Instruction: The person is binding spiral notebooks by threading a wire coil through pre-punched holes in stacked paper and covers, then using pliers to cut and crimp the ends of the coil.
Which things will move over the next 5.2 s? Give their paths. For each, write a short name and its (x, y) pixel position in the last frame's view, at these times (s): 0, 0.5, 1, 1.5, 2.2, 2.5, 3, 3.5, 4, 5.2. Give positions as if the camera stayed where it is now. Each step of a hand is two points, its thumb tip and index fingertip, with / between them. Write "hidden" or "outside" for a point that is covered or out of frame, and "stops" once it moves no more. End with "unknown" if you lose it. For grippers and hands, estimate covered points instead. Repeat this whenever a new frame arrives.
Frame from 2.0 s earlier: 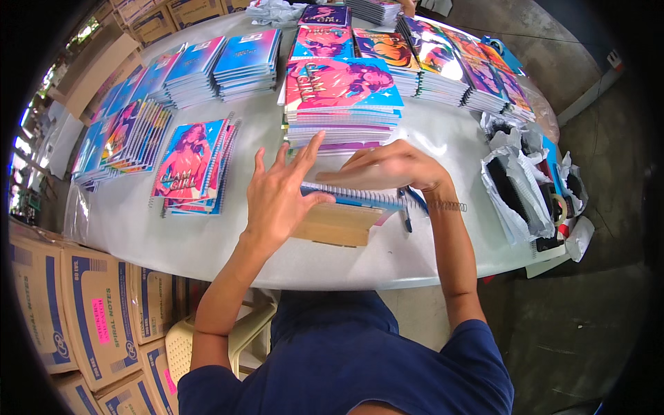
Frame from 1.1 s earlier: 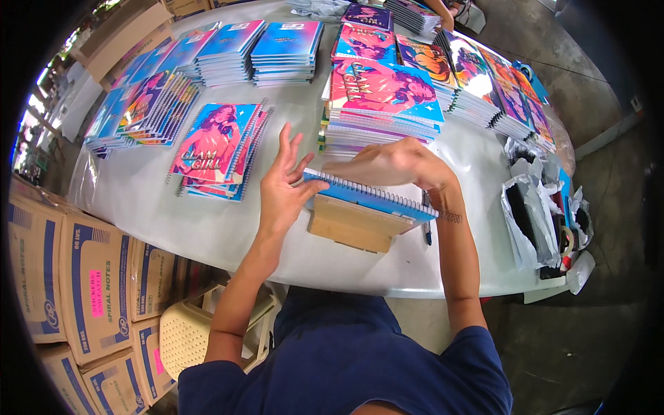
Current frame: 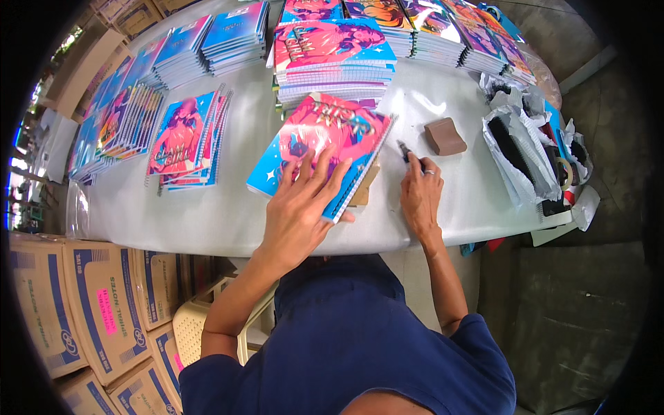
pink and blue Glam Girl notebook: (320, 154) (320, 152) (235, 125) (179, 135) stops
pink and blue Glam Girl notebook: (332, 43) (332, 43) (332, 43) (332, 43) (319, 73) (368, 143) (341, 153) (328, 156) (328, 156) (319, 161)
blue-handled pliers: (410, 158) (374, 223) (411, 143) stops
black wire coil: (365, 168) (367, 162) (220, 105) (201, 126) (203, 128) stops
left hand: (344, 209)/(348, 165) (321, 195)/(362, 165) (184, 154)/(185, 102) (221, 148)/(209, 107) (246, 113)/(248, 78) (305, 141)/(313, 132) (294, 151)/(292, 117) (233, 154)/(216, 121) (238, 140)/(199, 107) (384, 164)/(396, 127)
right hand: (408, 174)/(414, 154) (374, 243)/(370, 218) (413, 157)/(408, 143) (331, 87)/(327, 67) (410, 83)/(415, 68) (398, 170)/(406, 155) (376, 183)/(382, 159) (482, 136)/(479, 121) (502, 133)/(503, 129) (411, 159)/(410, 149)

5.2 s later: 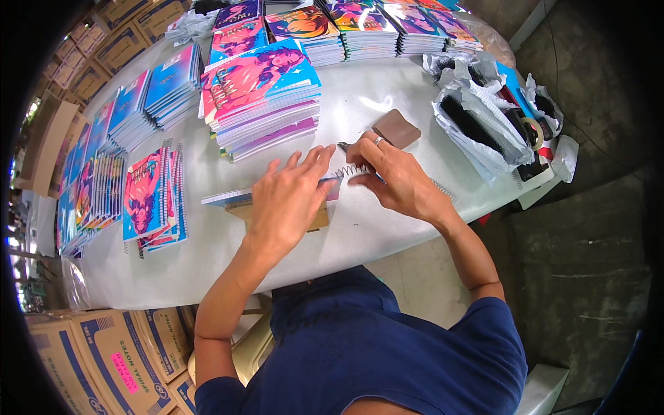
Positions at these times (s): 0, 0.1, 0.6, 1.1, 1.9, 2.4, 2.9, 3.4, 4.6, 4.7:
brown rubber pad: (396, 129) (396, 129) (396, 129) (396, 129) (348, 155) (331, 149) (300, 157) (276, 167) (239, 168) (241, 165)
black wire coil: (392, 176) (382, 172) (390, 179) (397, 179) (358, 169) (347, 166) (334, 168) (319, 175) (278, 176) (281, 174)
left hand: (331, 184)/(333, 144) (332, 188)/(338, 145) (328, 187)/(335, 139) (337, 202)/(337, 158) (321, 189)/(304, 119) (307, 189)/(280, 121) (287, 191)/(258, 127) (268, 194)/(232, 133) (235, 193)/(177, 161) (235, 193)/(180, 160)
right hand: (355, 173)/(352, 163) (355, 180)/(350, 170) (352, 185)/(349, 172) (359, 188)/(347, 181) (363, 157)/(332, 155) (337, 157)/(312, 155) (321, 151)/(299, 160) (287, 160)/(282, 164) (245, 161)/(250, 167) (246, 160)/(250, 163)

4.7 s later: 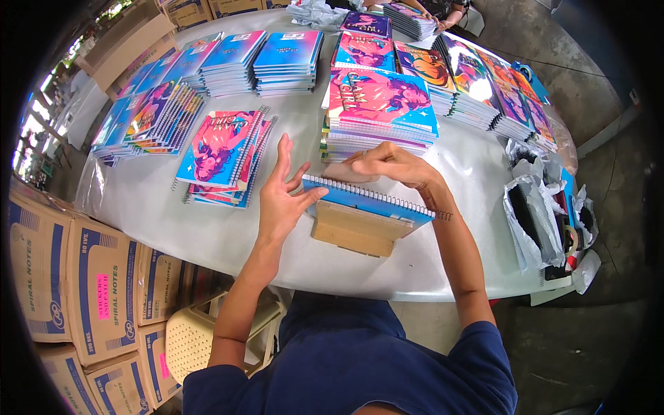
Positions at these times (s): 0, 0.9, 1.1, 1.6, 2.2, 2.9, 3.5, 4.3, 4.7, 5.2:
pink and blue Glam Girl notebook: (367, 204) (361, 205) (353, 200) (349, 199) (222, 132) (211, 154) (214, 148) stops
pink and blue Glam Girl notebook: (381, 99) (381, 99) (381, 99) (381, 99) (381, 99) (381, 99) (398, 90) (398, 139) (426, 198) (392, 158)
brown rubber pad: (351, 171) (479, 207) stops
blue-handled pliers: hidden (443, 208) (415, 262) (386, 269) (440, 201) stops
black wire coil: (378, 196) (386, 216) (387, 210) (384, 215) (215, 106) (243, 154) stops
left hand: (327, 192)/(285, 135) (377, 248)/(382, 208) (376, 245)/(382, 213) (366, 243)/(378, 217) (180, 143)/(182, 108) (196, 154)/(201, 134) (296, 112)/(273, 69) (324, 130)/(354, 118) (389, 144)/(419, 121) (297, 151)/(349, 124)
right hand: (356, 169)/(349, 172) (438, 220)/(440, 199) (409, 274)/(409, 250) (397, 277)/(385, 261) (409, 182)/(439, 146) (260, 153)/(250, 139) (436, 96)/(443, 98) (461, 157)/(427, 147) (414, 199)/(381, 174) (442, 180)/(451, 189)

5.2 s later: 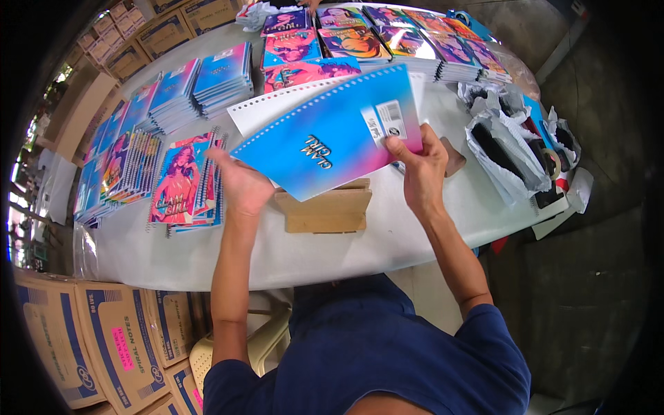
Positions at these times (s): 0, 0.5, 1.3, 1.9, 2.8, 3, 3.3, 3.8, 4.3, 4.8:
pink and blue Glam Girl notebook: (330, 133) (358, 162) (322, 185) (320, 186) (315, 190) stops
left hand: (237, 154)/(280, 115) (323, 162)/(332, 142) (295, 201)/(258, 152) (228, 193)/(197, 157) (375, 183)/(377, 152) (375, 179)/(379, 155) (375, 181)/(381, 156) (371, 190)/(385, 159) (374, 195)/(389, 151) (377, 188)/(388, 146)
right hand: (385, 137)/(398, 143) (379, 184)/(382, 171) (350, 216)/(365, 179) (484, 140)/(489, 141) (416, 173)/(408, 160) (405, 177)/(398, 165) (403, 179)/(395, 168) (402, 178)/(389, 171) (406, 184)/(389, 178) (405, 190)/(393, 176)

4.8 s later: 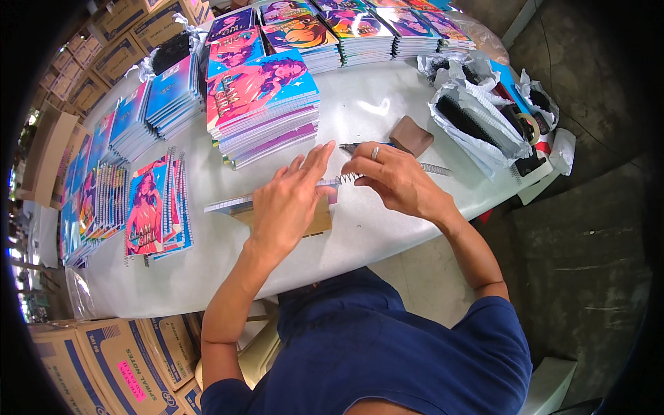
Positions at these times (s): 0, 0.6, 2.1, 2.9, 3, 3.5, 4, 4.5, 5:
pink and blue Glam Girl notebook: (272, 199) (272, 201) (271, 198) (286, 195) (283, 196) (280, 194) (283, 193) (278, 191) (240, 187)
brown rubber pad: (411, 136) (411, 136) (337, 153) (278, 176) (282, 160) (263, 163) (250, 176) (236, 180) (371, 114)
black wire coil: (392, 169) (397, 168) (367, 174) (316, 181) (307, 181) (273, 187) (262, 193) (254, 193) (200, 186)
left hand: (332, 187)/(335, 141) (330, 191)/(337, 143) (311, 196)/(289, 129) (283, 198)/(253, 137) (282, 198)/(251, 137) (256, 200)/(209, 144) (245, 196)/(202, 164) (241, 194)/(195, 166) (177, 171)/(201, 146)
right hand: (363, 184)/(346, 172) (351, 182)/(351, 171) (350, 148)/(330, 160) (311, 161)/(302, 169) (311, 134)/(299, 156) (296, 120)/(275, 149) (269, 156)/(268, 168) (254, 160)/(258, 167) (372, 120)/(373, 112)

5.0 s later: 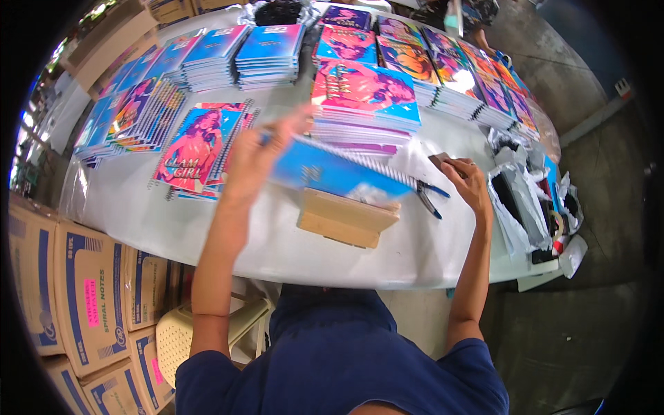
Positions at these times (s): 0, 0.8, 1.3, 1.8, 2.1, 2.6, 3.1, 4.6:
pink and blue Glam Girl notebook: (337, 173) (331, 186) (330, 168) (197, 140) stops
pink and blue Glam Girl notebook: (364, 90) (364, 90) (364, 90) (364, 90) (371, 89) (313, 46) (395, 182) (352, 197)
brown rubber pad: (446, 163) (459, 179) stops
blue-handled pliers: (428, 195) (396, 248) (402, 215) (425, 187) stops
black wire coil: (348, 158) (372, 196) (330, 164) (223, 140) stops
left hand: (292, 126)/(310, 115) (345, 224)/(369, 189) (302, 187)/(302, 144) (208, 194)/(212, 151) (263, 148)/(264, 106) (321, 78)/(315, 66) (329, 174)/(345, 148) (268, 172)/(238, 128)
right hand: (445, 168)/(445, 160) (378, 262)/(381, 239) (405, 222)/(394, 207) (437, 118)/(438, 118) (410, 101)/(418, 107) (319, 148)/(324, 113) (416, 209)/(419, 200) (508, 188)/(507, 182)

